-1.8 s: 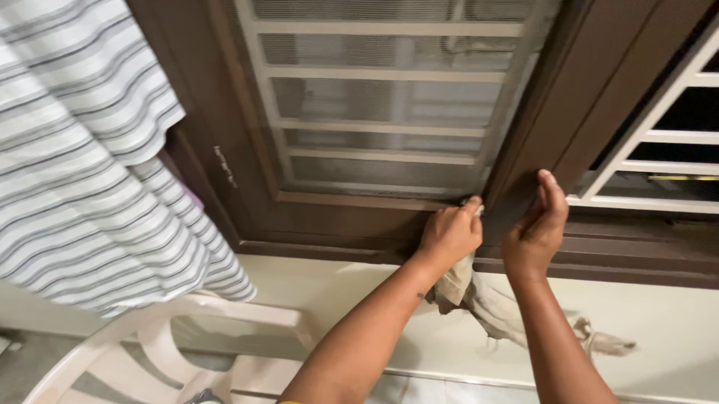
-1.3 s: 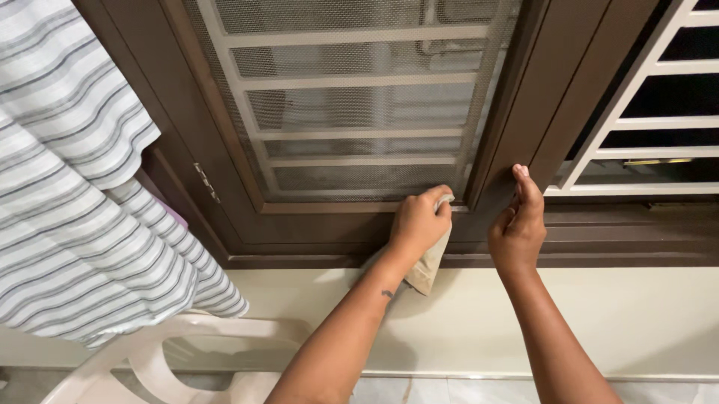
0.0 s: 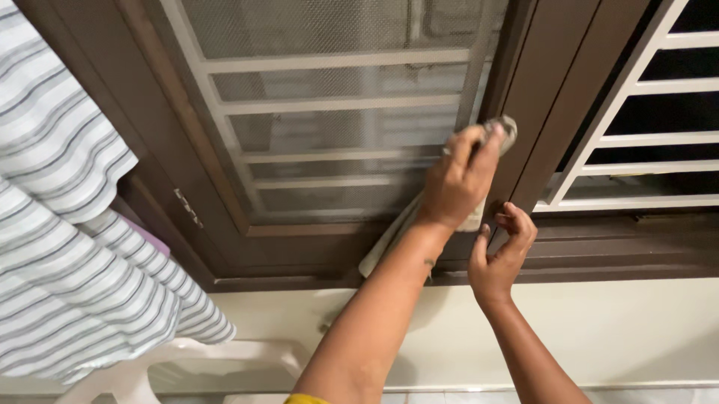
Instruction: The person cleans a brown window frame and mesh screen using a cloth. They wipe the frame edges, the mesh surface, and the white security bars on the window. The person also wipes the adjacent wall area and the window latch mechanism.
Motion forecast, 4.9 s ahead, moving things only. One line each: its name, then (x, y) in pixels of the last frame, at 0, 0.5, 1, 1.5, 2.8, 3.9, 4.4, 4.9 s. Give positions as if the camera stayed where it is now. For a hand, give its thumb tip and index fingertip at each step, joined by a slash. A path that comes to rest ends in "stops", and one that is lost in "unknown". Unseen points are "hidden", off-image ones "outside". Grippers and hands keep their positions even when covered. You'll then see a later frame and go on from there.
beige cleaning cloth: (463, 202) (433, 292) (519, 190) (577, 105) (417, 280) (259, 295) (338, 293) (502, 296)
left hand: (493, 155)/(504, 132) (485, 246)/(488, 238) (575, 64)/(604, 37) (553, 36)/outside (391, 294)/(406, 270) (229, 293)/(231, 273) (314, 291)/(314, 274) (470, 286)/(467, 266)
right hand: (486, 227)/(509, 204) (541, 242)/(567, 229) (489, 214)/(511, 176) (571, 68)/(572, 67) (425, 289)/(415, 274) (272, 302)/(263, 291) (354, 303)/(337, 286) (516, 295)/(499, 281)

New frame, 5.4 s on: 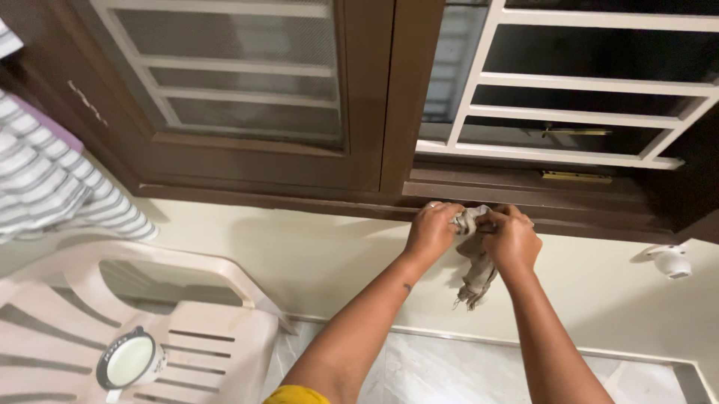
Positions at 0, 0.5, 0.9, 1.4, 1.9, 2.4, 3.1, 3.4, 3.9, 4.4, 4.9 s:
beige cleaning cloth: (474, 241) (469, 225) (468, 193) (460, 190) (487, 200) (398, 200) (270, 193) (204, 161) (143, 113) outside outside
left hand: (452, 223)/(460, 208) (401, 215)/(418, 193) (395, 205)/(415, 195) (415, 200)/(431, 187) (459, 227)/(476, 211) (358, 162)/(366, 139) (275, 85)/(264, 77) (180, 42)/(176, 13) (50, 27)/outside outside outside
right hand: (487, 231)/(481, 220) (522, 221)/(540, 216) (470, 189)/(483, 164) (475, 188)/(472, 169) (496, 192)/(493, 172) (415, 212)/(418, 195) (287, 162)/(321, 108) (223, 138)/(214, 82) (163, 42)/(169, 23) outside outside

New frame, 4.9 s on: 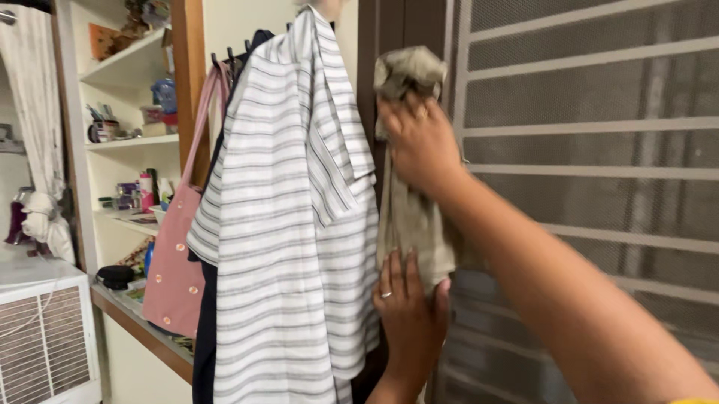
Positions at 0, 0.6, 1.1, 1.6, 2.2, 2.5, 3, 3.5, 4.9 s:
beige cleaning cloth: (413, 191) (411, 189) (409, 339) outside outside (438, 362) (435, 284) (439, 368) (444, 205)
left hand: (438, 282)/(408, 252) (429, 294)/(404, 256) outside outside outside outside (407, 320)/(407, 305) (436, 268)/(432, 236) (413, 130)/(394, 109)
right hand: (394, 142)/(386, 99) (386, 96)/(376, 48) (388, 271)/(376, 233) outside/(373, 382) outside (439, 332)/(420, 297) (431, 215)/(415, 174) (415, 294)/(413, 255) (392, 104)/(376, 63)

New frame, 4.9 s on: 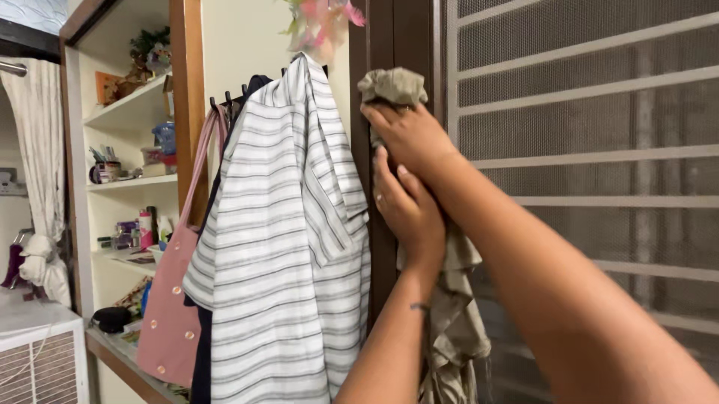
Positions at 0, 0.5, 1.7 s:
beige cleaning cloth: (438, 241) (424, 395) outside
left hand: (402, 171)/(383, 151) (371, 309)/(384, 307) outside
right hand: (383, 144)/(366, 107) (390, 341)/(380, 315) outside

